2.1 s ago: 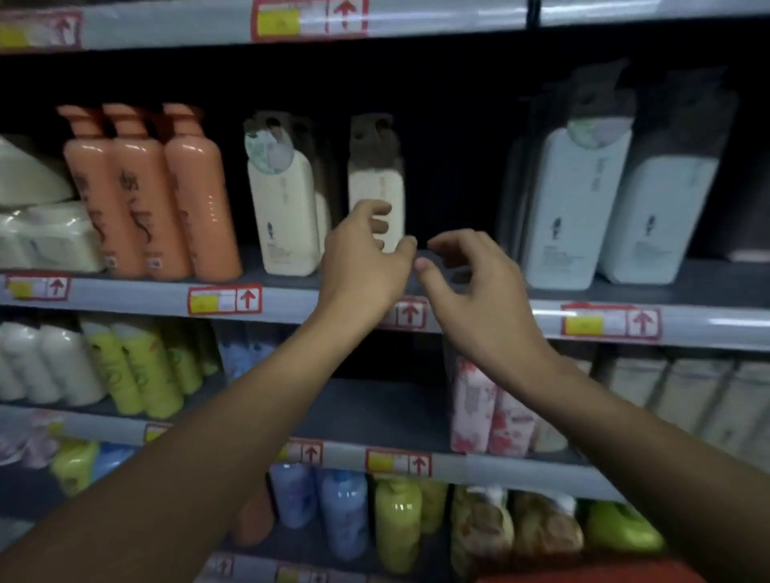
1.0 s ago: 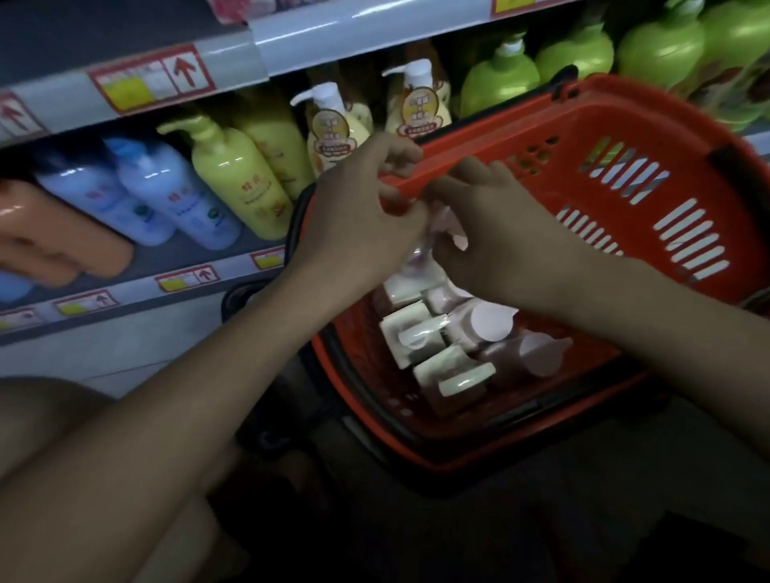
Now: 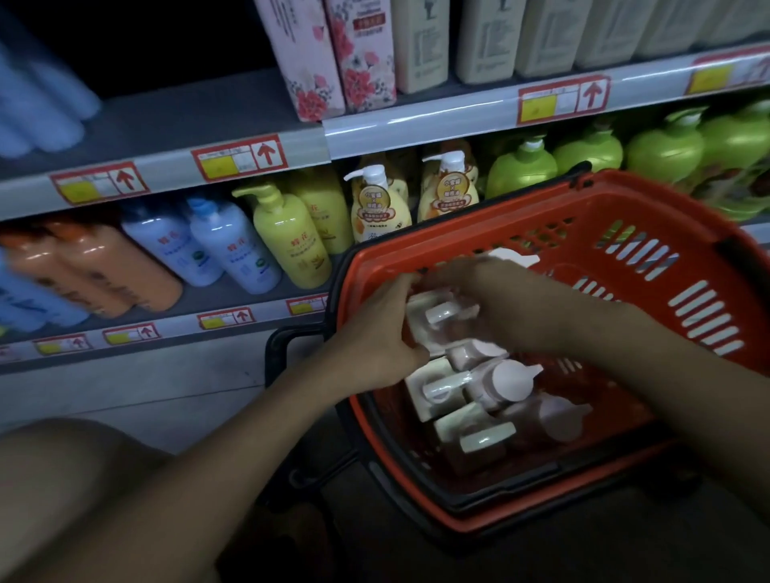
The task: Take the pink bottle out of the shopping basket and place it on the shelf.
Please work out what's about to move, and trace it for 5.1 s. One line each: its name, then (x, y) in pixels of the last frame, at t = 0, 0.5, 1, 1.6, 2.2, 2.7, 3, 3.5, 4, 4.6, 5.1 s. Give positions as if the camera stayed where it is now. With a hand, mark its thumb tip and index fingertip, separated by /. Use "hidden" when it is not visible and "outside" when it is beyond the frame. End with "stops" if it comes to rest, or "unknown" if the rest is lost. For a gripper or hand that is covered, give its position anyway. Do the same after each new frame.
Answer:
pink pump bottle: (496, 264) (484, 280) (519, 221) (502, 216) (528, 179) (537, 129) (642, 112) hidden hidden hidden outside
left hand: (433, 347)/(430, 278) (474, 317)/(472, 249) (546, 290)/(488, 197) (481, 218)/(537, 191) (509, 158)/(501, 168) (501, 189)/(479, 127) (574, 192)/(536, 114) outside unknown
right hand: (438, 340)/(417, 291) (502, 289)/(485, 253) (521, 158)/(549, 130) (530, 183)/(497, 198) (499, 236)/(522, 192) (524, 196)/(535, 158) (623, 166)/(619, 131) unknown

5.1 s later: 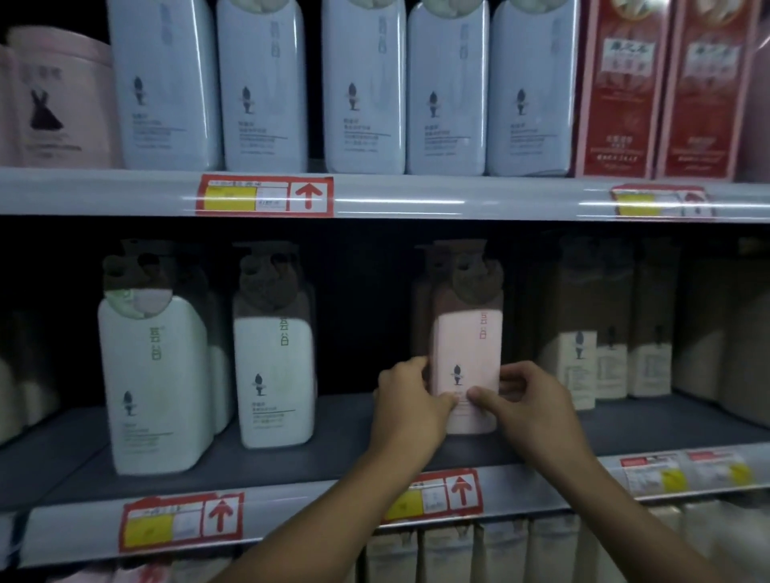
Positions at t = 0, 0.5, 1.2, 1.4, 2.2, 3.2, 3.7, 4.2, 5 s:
pink pump bottle: outside outside outside outside outside outside outside outside (371, 388)
left hand: (462, 394)/(442, 359) (456, 385)/(430, 352) (406, 437)/(384, 404) outside outside outside unknown
right hand: (473, 390)/(493, 372) (471, 382)/(483, 364) (415, 443)/(429, 412) outside outside outside outside outside (378, 418)/(386, 387)

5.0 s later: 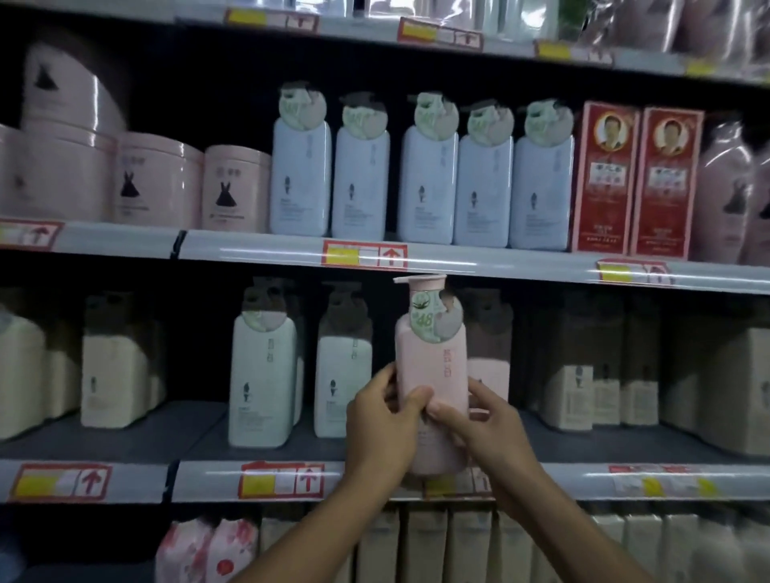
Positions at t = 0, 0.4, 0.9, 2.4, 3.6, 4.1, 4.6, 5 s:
pink pump bottle: (432, 385) (440, 366) (430, 368) (416, 348) (391, 379) stops
left hand: (425, 389)/(410, 361) (425, 373)/(413, 346) (420, 414)/(409, 387) (419, 417)/(423, 391) (415, 490)/(418, 450) outside outside outside
right hand: (431, 409)/(438, 387) (429, 386)/(436, 370) (441, 420)/(453, 413) (423, 409)/(409, 395) (423, 488)/(419, 446) outside outside outside

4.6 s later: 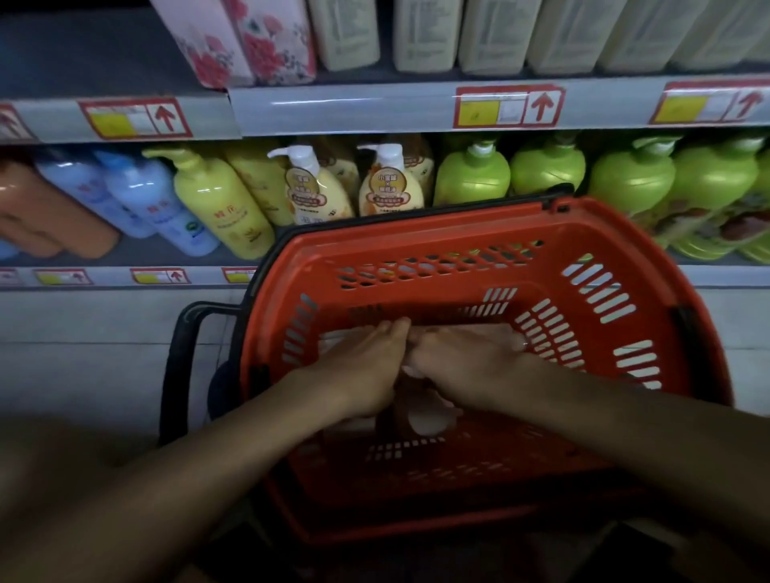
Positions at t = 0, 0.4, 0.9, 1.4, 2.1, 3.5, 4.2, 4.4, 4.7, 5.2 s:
pink pump bottle: (413, 367) (441, 343) (421, 260) (436, 198) hidden hidden hidden hidden hidden hidden
left hand: (390, 380)/(406, 318) (434, 375)/(420, 273) (411, 254)/(427, 203) (417, 198)/(423, 141) unknown
right hand: (420, 369)/(409, 366) (411, 298)/(430, 283) (481, 119)/(471, 170) (452, 210)/(442, 186) unknown

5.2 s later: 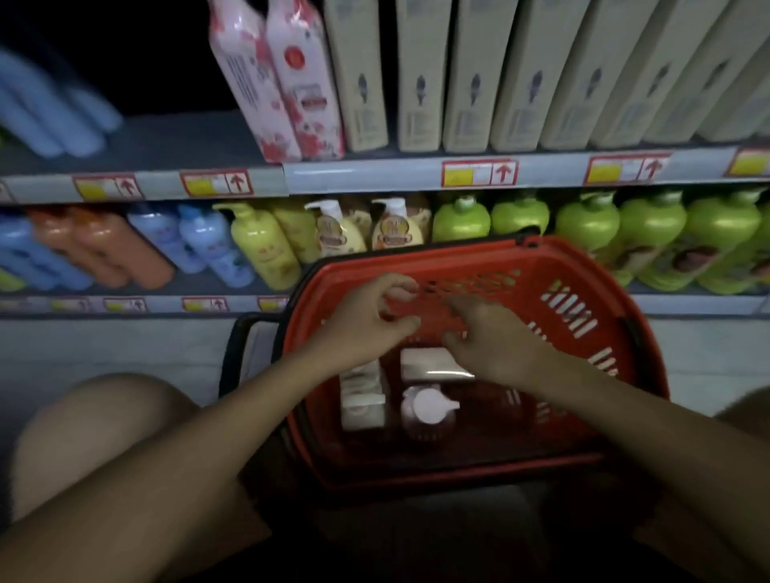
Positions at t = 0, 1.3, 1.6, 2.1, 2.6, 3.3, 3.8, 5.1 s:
pink pump bottle: (427, 412) (446, 322) (436, 277) (511, 126) outside outside outside outside
left hand: (420, 319)/(420, 284) (452, 311)/(437, 272) (427, 252)/(424, 223) outside outside outside outside outside
right hand: (440, 334)/(429, 303) (467, 226)/(470, 259) (440, 309)/(445, 246) (533, 156)/(542, 88) outside outside outside outside

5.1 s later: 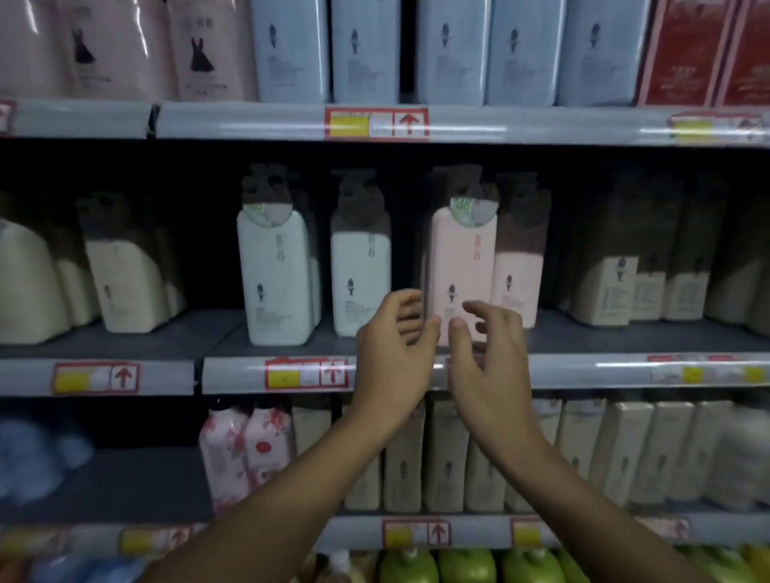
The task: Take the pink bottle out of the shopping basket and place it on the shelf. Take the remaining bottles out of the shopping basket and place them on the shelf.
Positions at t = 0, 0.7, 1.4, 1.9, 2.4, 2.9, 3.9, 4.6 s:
left hand: (437, 318)/(424, 292) outside outside outside outside outside outside/(451, 544) (749, 550)/(710, 420)
right hand: (460, 318)/(463, 299) outside outside outside outside outside outside/(475, 545) (752, 485)/(719, 444)

